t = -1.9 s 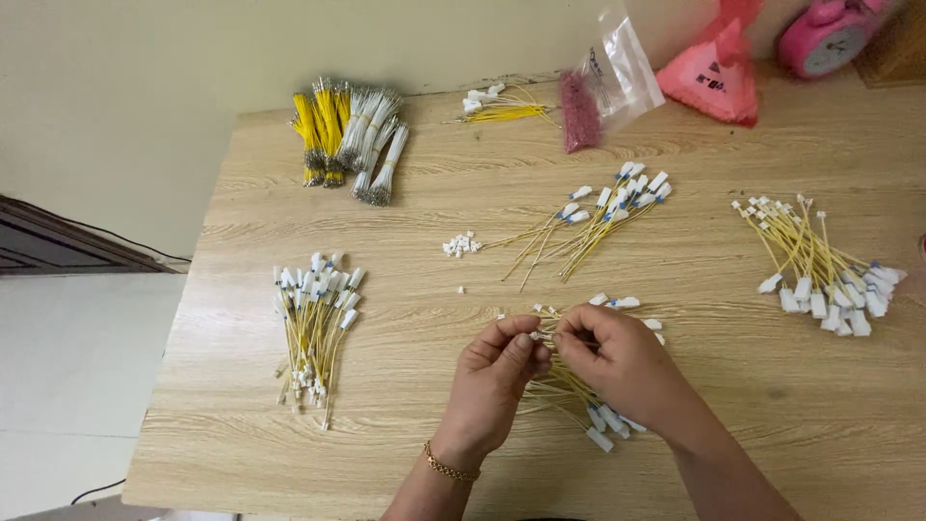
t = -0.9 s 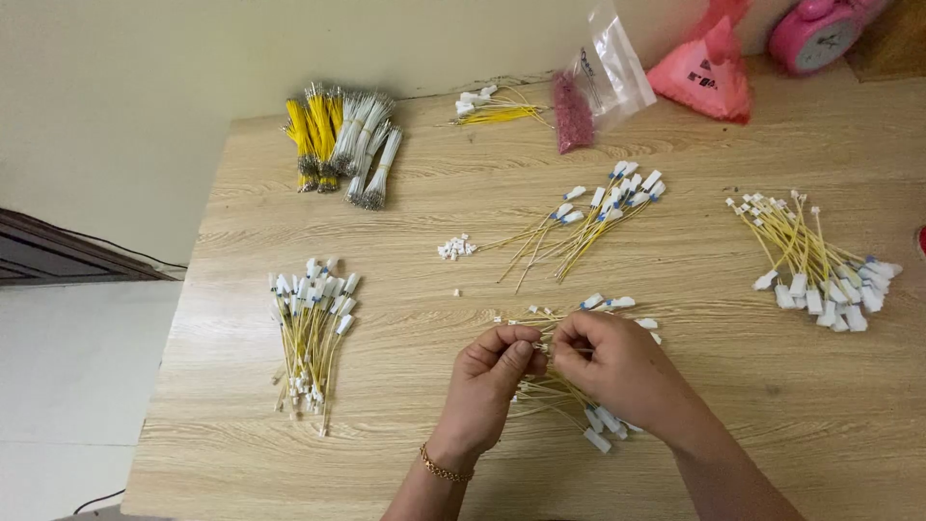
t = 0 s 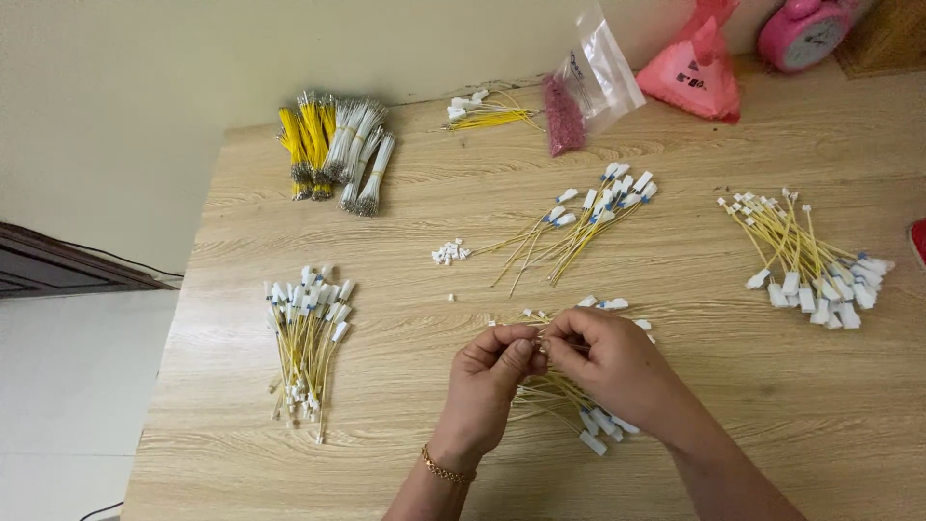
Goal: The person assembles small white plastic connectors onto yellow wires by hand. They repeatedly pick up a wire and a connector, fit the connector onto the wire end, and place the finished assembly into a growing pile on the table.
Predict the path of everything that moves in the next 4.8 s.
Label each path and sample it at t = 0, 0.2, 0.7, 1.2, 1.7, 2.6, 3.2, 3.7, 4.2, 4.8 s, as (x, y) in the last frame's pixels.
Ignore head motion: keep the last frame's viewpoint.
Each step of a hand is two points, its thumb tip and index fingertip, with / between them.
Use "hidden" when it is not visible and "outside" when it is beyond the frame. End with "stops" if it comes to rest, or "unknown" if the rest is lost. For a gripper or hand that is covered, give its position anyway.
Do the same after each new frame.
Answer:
yellow wire with white and blue plug: (531, 234) (531, 234) (531, 234) (531, 234) (550, 206) (567, 338) (557, 329) (575, 338) (575, 347) (569, 349)
left hand: (526, 344)/(536, 334) (522, 340)/(532, 331) (526, 346)/(534, 340) (525, 243)/(518, 234) (539, 209)/(532, 211) (553, 343)/(566, 340) (523, 338)/(519, 337) (512, 337)/(527, 334) (525, 349)/(529, 346) (464, 320)/(456, 306)
right hand: (548, 345)/(553, 348) (548, 342)/(548, 346) (540, 354)/(548, 359) (537, 357)/(538, 346) (592, 320)/(586, 305) (592, 338)/(576, 322) (591, 331)/(594, 297) (554, 345)/(552, 341) (553, 355)/(551, 349) (544, 354)/(547, 354)

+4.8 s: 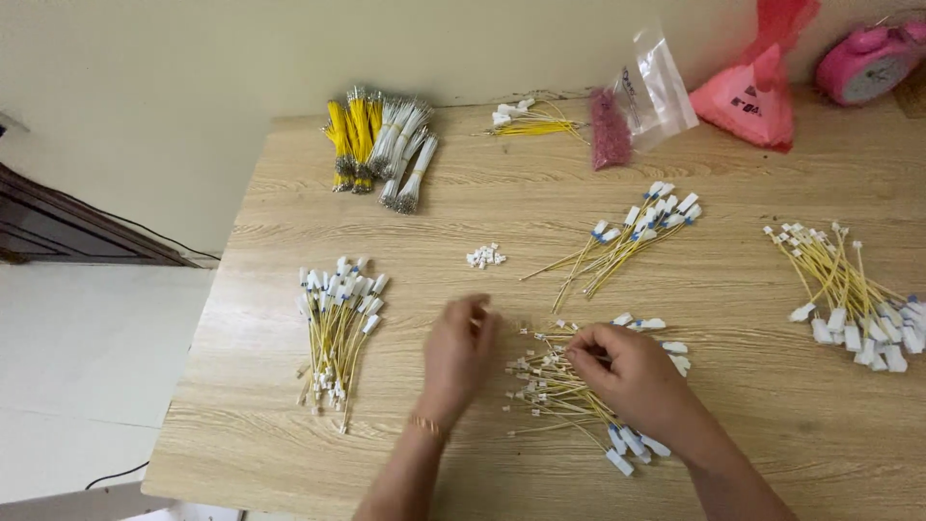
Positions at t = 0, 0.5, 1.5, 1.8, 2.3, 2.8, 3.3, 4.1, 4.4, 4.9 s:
yellow wire with white and blue plug: (596, 353) (611, 340) (605, 352) (607, 357) stops
small white connector: hidden hidden (545, 337) (551, 341) (554, 347) stops
left hand: (491, 315)/(484, 301) (481, 301)/(477, 299) (533, 334)/(544, 335) (536, 335)/(546, 342) (541, 341)/(552, 340) (544, 349)/(556, 344) (552, 351)/(563, 352) (544, 346)/(554, 348) stops
right hand: (571, 356)/(573, 356) (585, 341)/(578, 344) (580, 352)/(582, 356) (582, 356)/(583, 358) (578, 358)/(583, 363) (580, 359)/(587, 358) (578, 357)/(583, 360) (580, 354)/(584, 356) (578, 360)/(584, 360) (579, 361)/(585, 363)

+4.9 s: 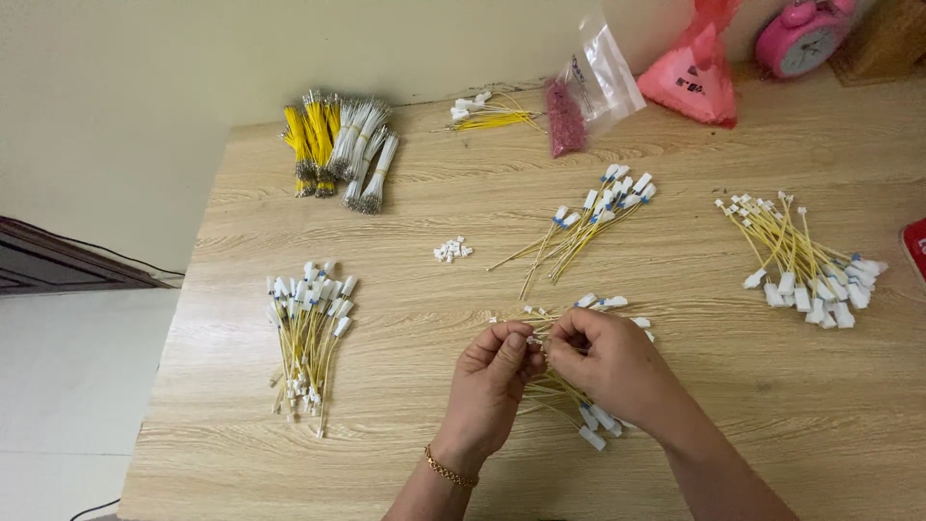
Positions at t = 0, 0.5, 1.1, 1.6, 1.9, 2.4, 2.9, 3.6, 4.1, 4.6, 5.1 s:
yellow wire with white and blue plug: (528, 246) (528, 246) (528, 246) (528, 246) (528, 246) (528, 246) (554, 236) (580, 310) (578, 316) (572, 343) (575, 337)
left hand: (515, 337)/(527, 333) (516, 335)/(529, 332) (515, 336)/(528, 331) (519, 338)/(532, 335) (525, 342)/(535, 339) (531, 345)/(537, 337) (553, 249)/(541, 244) (572, 318)/(564, 311) (519, 337)/(529, 342) (528, 347)/(532, 347) (525, 341)/(533, 333)
right hand: (551, 349)/(557, 350) (553, 346)/(560, 351) (553, 341)/(560, 349) (555, 349)/(562, 350) (552, 351)/(564, 350) (548, 343)/(553, 350) (541, 347)/(548, 344) (602, 285)/(591, 269) (646, 290)/(635, 271) (548, 349)/(552, 338) (555, 341)/(553, 338)

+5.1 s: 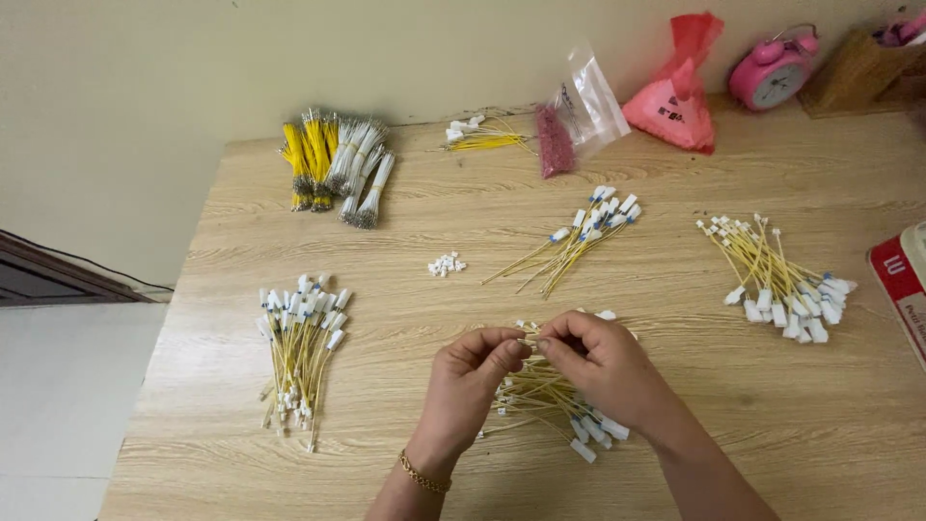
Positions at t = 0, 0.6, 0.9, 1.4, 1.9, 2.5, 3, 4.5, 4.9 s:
left hand: (516, 347)/(524, 339) (516, 342)/(524, 338) (522, 345)/(522, 351) (454, 255)/(449, 248) (461, 255)/(453, 260) (494, 338)/(507, 340) (511, 356)/(517, 337) (521, 350)/(526, 341) (531, 248)/(520, 244)

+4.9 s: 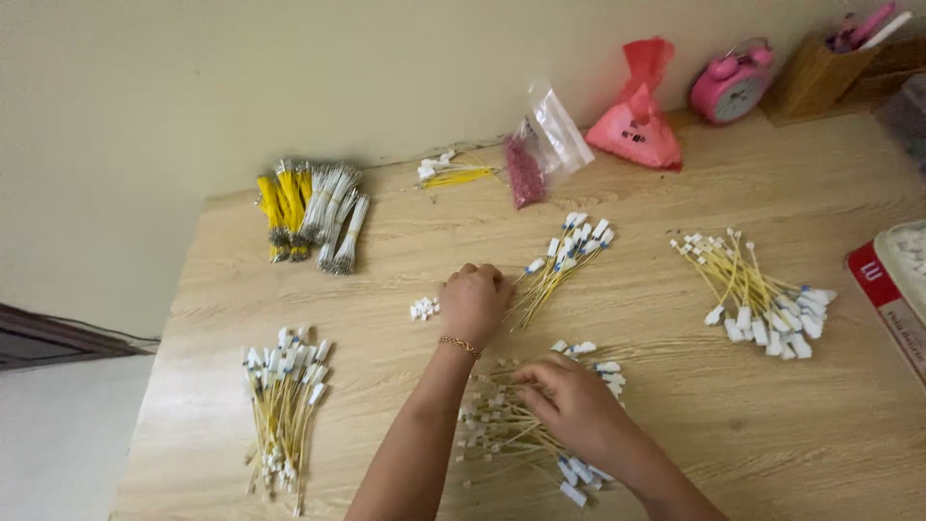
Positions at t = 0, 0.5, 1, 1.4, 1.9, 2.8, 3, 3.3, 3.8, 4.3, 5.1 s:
yellow wire with white and blue plug: (512, 282) (539, 323) (547, 373) (532, 409) (541, 400) (534, 397) (549, 386) (548, 379) (546, 387) (541, 407) (544, 410)
left hand: (507, 282)/(497, 277) (524, 332)/(512, 328) (485, 401)/(498, 402) (499, 417)/(504, 415) (507, 405)/(513, 404) (495, 402)/(498, 406) (452, 353)/(448, 340) (445, 315)/(442, 313) (464, 363)/(468, 355) (491, 413)/(500, 407) (486, 407)/(495, 396)
right hand: (522, 393)/(522, 381) (579, 327)/(580, 295) (608, 354)/(599, 340) (511, 414)/(510, 399) (523, 402)/(518, 398) (522, 405)/(523, 402) (531, 392)/(529, 392) (530, 388)/(526, 386) (528, 392)/(525, 396) (524, 408)/(525, 413) (522, 414)/(526, 418)

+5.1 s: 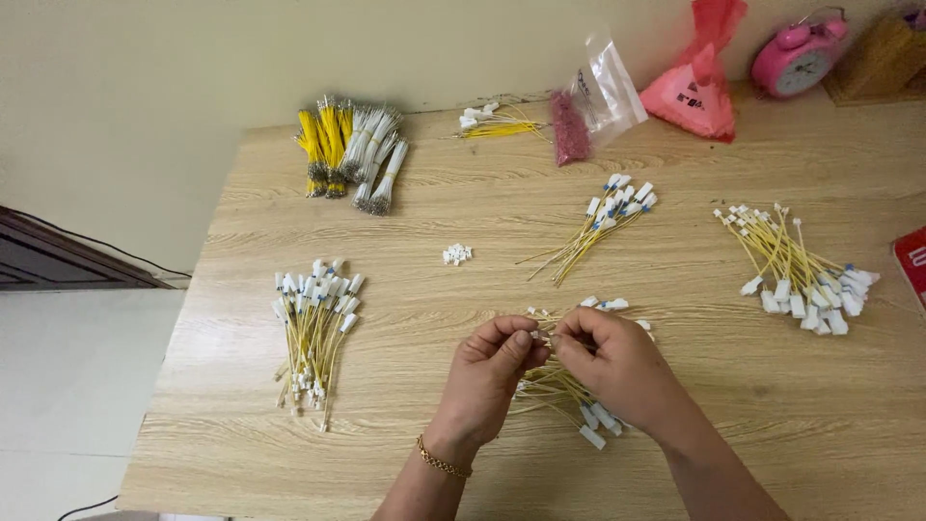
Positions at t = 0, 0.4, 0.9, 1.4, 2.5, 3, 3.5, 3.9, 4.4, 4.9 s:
yellow wire with white and blue plug: hidden hidden hidden hidden hidden hidden (573, 268) (603, 317) (581, 340) (581, 334)
loose bunch of yellow wires with plugs: (602, 221) (602, 221) (602, 221) (602, 221) (602, 221) (592, 234) (586, 247) stops
left hand: (522, 335)/(531, 326) (525, 338)/(535, 329) (526, 334)/(538, 329) (526, 336)/(536, 329) (580, 258)/(567, 245) (549, 251)/(547, 249) (570, 286)/(561, 251) (530, 329)/(529, 330) (539, 341)/(542, 342) (532, 337)/(538, 331)
right hand: (558, 343)/(561, 349) (559, 342)/(562, 348) (561, 341)/(563, 347) (562, 343)/(567, 349) (556, 341)/(556, 335) (611, 242)/(605, 223) (589, 274)/(590, 257) (674, 320)/(672, 302) (556, 346)/(558, 336) (562, 336)/(559, 337)

